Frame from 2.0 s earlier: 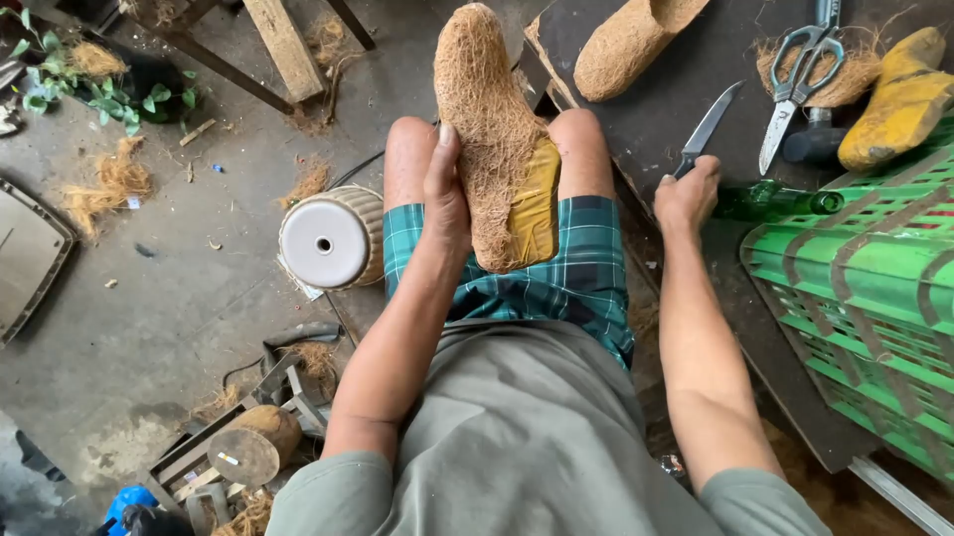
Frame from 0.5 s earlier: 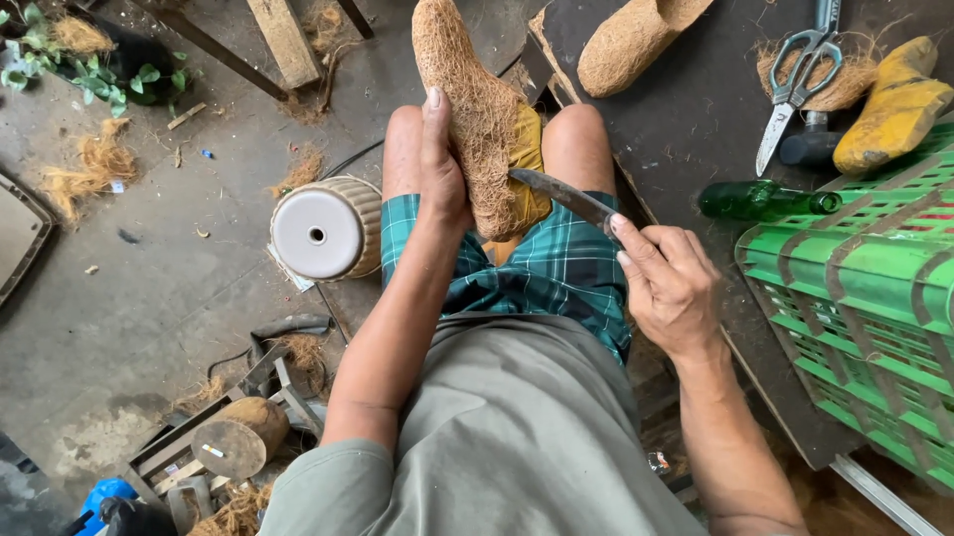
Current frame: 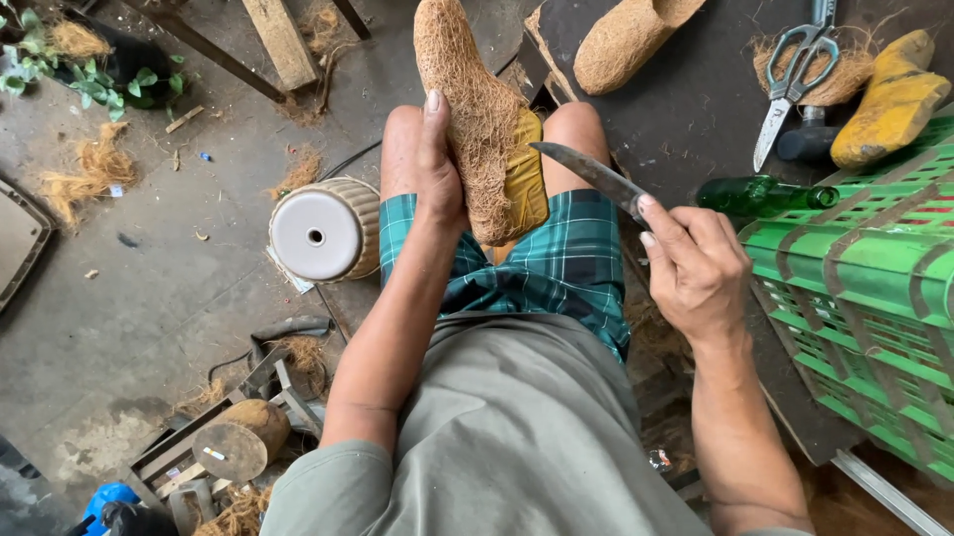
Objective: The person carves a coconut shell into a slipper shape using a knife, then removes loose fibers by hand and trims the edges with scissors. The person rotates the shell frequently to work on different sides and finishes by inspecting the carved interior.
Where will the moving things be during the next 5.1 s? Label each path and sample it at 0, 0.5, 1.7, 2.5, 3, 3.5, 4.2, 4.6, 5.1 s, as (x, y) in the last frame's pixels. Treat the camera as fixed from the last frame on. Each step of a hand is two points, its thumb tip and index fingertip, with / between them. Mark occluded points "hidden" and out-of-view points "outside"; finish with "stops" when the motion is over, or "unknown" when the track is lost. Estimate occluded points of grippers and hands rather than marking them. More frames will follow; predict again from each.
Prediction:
coconut-fiber slipper on a yellow shoe last: (483, 122) (493, 127) (503, 130) (500, 132) (503, 133) (499, 128) (502, 126) (492, 121) (487, 117)
black-handled knife: (614, 188) (601, 194) (600, 200) (585, 195) (586, 196) (588, 200) (579, 202) stops
left hand: (437, 97)/(480, 78) (458, 97)/(492, 78) (469, 98)/(503, 83) (467, 115)/(503, 96) (464, 114)/(489, 89) (461, 132)/(474, 89) (462, 128)/(483, 102) (450, 108)/(466, 84) (454, 113)/(454, 83)
right hand: (655, 227)/(646, 201) (639, 232)/(634, 205) (637, 235)/(631, 206) (609, 231)/(606, 202) (602, 233)/(603, 205) (611, 244)/(609, 215) (592, 255)/(603, 221) (594, 244)/(596, 211) (587, 248)/(592, 214)

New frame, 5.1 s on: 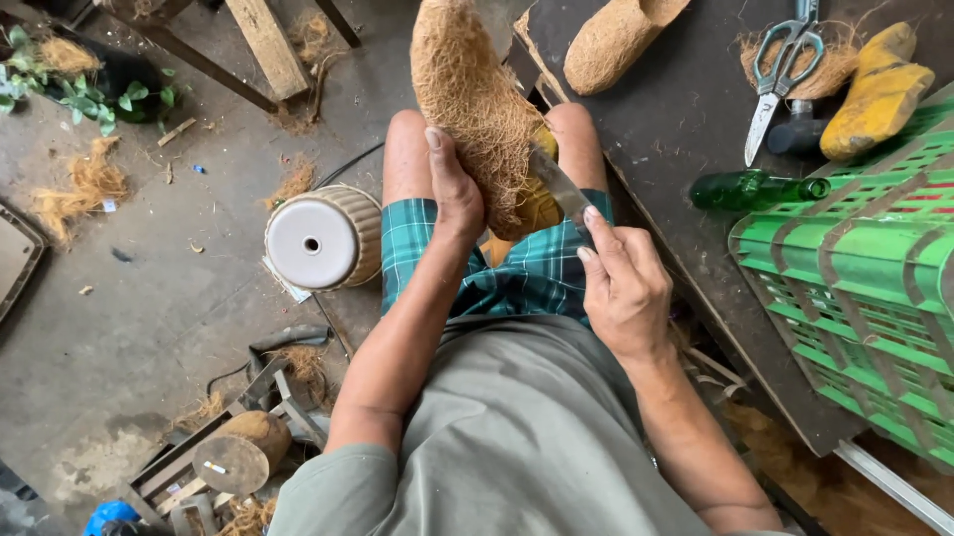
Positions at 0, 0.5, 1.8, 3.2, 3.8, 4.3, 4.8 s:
coconut-fiber slipper on a yellow shoe last: (480, 119) (487, 127) (482, 122) (506, 134) (508, 135) (504, 136) (514, 139)
black-handled knife: (569, 198) (566, 210) (555, 206) (584, 220) (586, 238) (598, 227) (601, 214)
left hand: (447, 115)/(446, 86) (448, 117)/(461, 88) (425, 139)/(466, 107) (465, 112)/(490, 88) (469, 106)/(496, 89) (468, 105)/(480, 99) (472, 105)/(513, 97)
right hand: (584, 246)/(587, 212) (578, 253)/(586, 223) (560, 250)/(565, 217) (619, 257)/(608, 234) (622, 275)/(612, 249) (638, 264)/(627, 240) (629, 259)/(626, 229)

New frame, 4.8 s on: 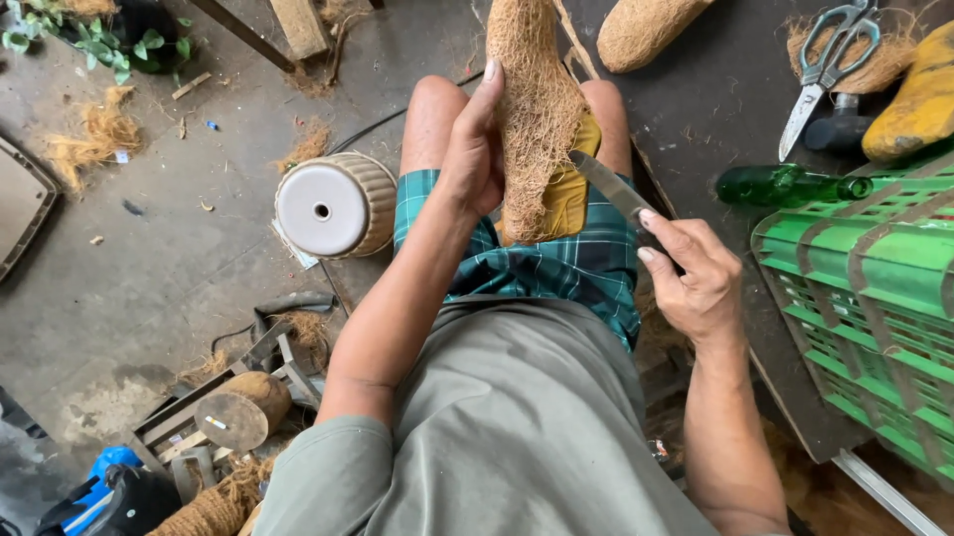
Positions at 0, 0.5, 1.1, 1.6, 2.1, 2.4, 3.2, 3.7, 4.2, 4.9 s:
coconut-fiber slipper on a yellow shoe last: (540, 110) (546, 119) (536, 121) (540, 122) (526, 118) (533, 120) (501, 102) (540, 115) (514, 106) (472, 84)
black-handled knife: (623, 198) (616, 212) (612, 217) (594, 223) (599, 216) (594, 224) (620, 232) (592, 250) (584, 247) (650, 241)
left hand: (498, 69)/(541, 65) (529, 79)/(549, 79) (527, 85)/(533, 76) (528, 80)/(520, 111) (503, 72)/(519, 75) (521, 83)/(528, 83) (436, 48)/(485, 36) (512, 69)/(554, 57) (464, 58)/(501, 43) (399, 73)/(452, 41)
right hand: (648, 247)/(649, 216) (648, 257)/(643, 224) (651, 256)/(642, 233) (633, 256)/(619, 232) (637, 258)/(628, 232) (626, 259)/(618, 236) (677, 265)/(659, 232) (643, 265)/(619, 239) (626, 264)/(605, 235) (717, 291)/(697, 252)

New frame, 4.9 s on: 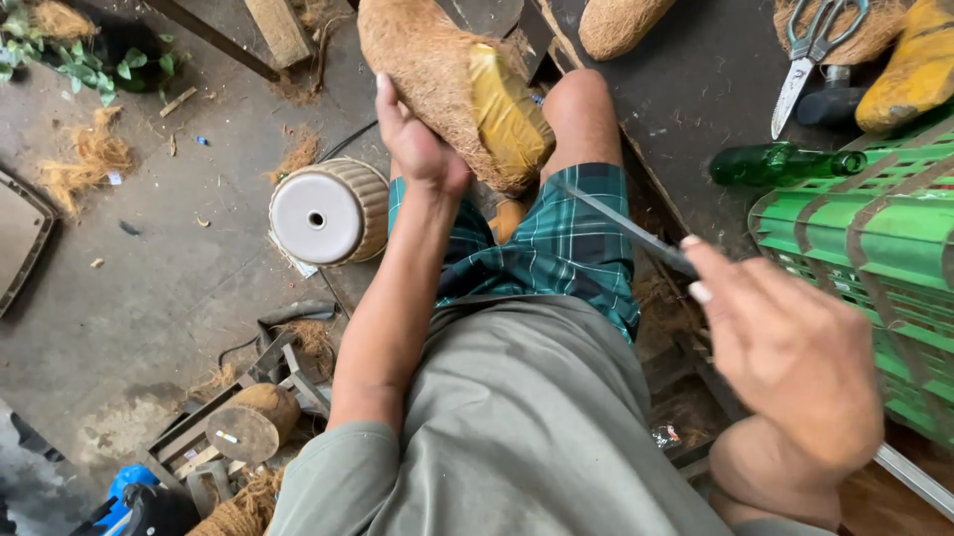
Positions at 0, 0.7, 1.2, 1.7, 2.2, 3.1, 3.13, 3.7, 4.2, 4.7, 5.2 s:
coconut-fiber slipper on a yellow shoe last: (453, 86) (439, 71) (492, 43) (566, 5) (591, 15) (611, 74) (608, 67) (532, 36) (600, 72) (537, 40) (538, 50)
black-handled knife: (641, 235) (685, 84) stops
left hand: (378, 81)/(430, 44) (353, 78)/(458, 28) (405, 23)/(495, 10) (575, 152)/(516, 74) (574, 148)/(524, 55) (551, 180)/(524, 91) (548, 175)/(517, 89) (542, 162)/(486, 77) (507, 99)/(547, 65) (502, 130)/(496, 77) (501, 109)/(498, 51)
right hand: (712, 282)/(689, 244) (673, 130)/(693, 109) (583, 136)/(544, 95) (596, 127)/(617, 66) (600, 141)/(620, 45) (650, 71)/(652, 11) (655, 75)/(653, 5) (706, 152)/(663, 58) (663, 94)/(600, 59) (546, 141)/(588, 68) (550, 149)/(572, 119)

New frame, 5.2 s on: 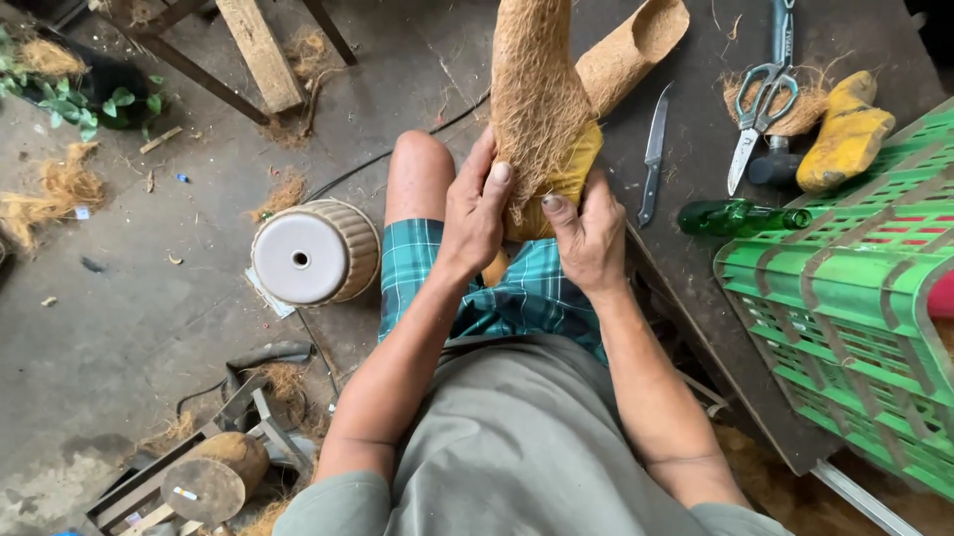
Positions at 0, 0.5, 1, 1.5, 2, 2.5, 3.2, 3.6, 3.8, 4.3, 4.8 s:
coconut-fiber slipper on a yellow shoe last: (540, 113) (501, 116) (476, 124) (451, 140) (433, 138) (438, 131) (458, 139) (453, 138) stops
black-handled knife: (654, 155) (654, 155) (654, 155) (654, 155) (660, 155) (590, 174) (560, 210) (541, 207) (536, 202) (517, 203) (518, 204)
left hand: (508, 161)/(504, 112) (491, 143)/(503, 106) (465, 114)/(473, 176) (405, 116)/(447, 103) (381, 121)/(408, 100) (390, 123)/(444, 96) (435, 121)/(462, 126) (454, 111)/(482, 121) (451, 108)/(480, 119) (414, 128)/(454, 117) (439, 142)/(460, 117)
right hand: (550, 198)/(566, 171) (516, 215)/(540, 200) (500, 216)/(528, 207) (595, 180)/(596, 165) (637, 203)/(667, 174) (634, 247)/(629, 220) (592, 263)/(586, 237) (559, 263)/(562, 230) (555, 253)/(556, 222) (538, 249)/(534, 217) (536, 251)/(533, 215)

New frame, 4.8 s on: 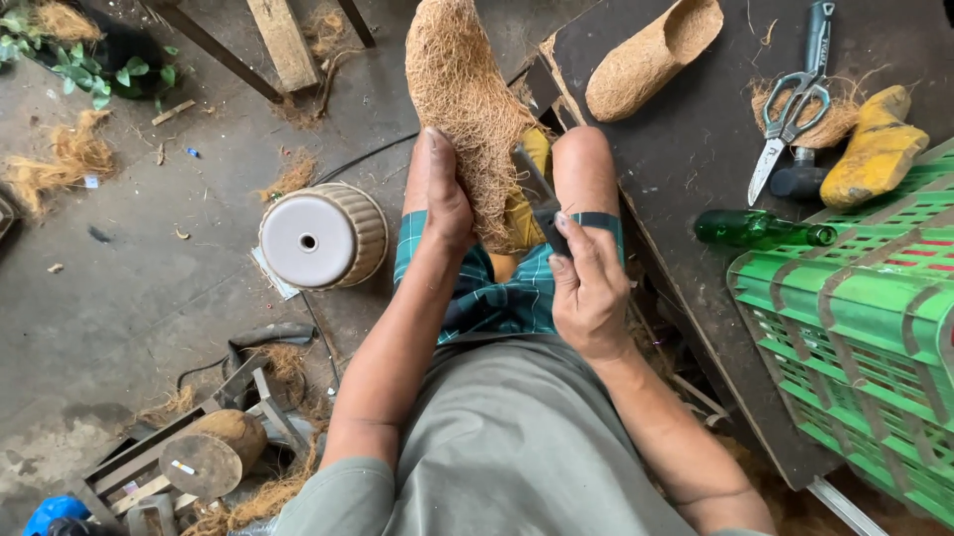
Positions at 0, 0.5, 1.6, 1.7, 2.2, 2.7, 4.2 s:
coconut-fiber slipper on a yellow shoe last: (474, 125) (452, 122) (415, 112) (399, 113) (437, 112) (496, 102) (549, 94)
black-handled knife: (543, 203) (546, 203) (568, 205) (644, 193) (691, 161) stops
left hand: (465, 133)/(486, 108) (426, 140)/(453, 108) (362, 122)/(404, 73) (357, 127)/(369, 81) (364, 125)/(427, 67) (509, 118)/(510, 111) (507, 137)/(530, 139)
right hand: (556, 252)/(556, 215) (566, 253)/(562, 216) (615, 265)/(609, 231) (667, 245)/(672, 212) (663, 188)/(695, 175) (524, 206)/(518, 167) (515, 201)/(525, 162)

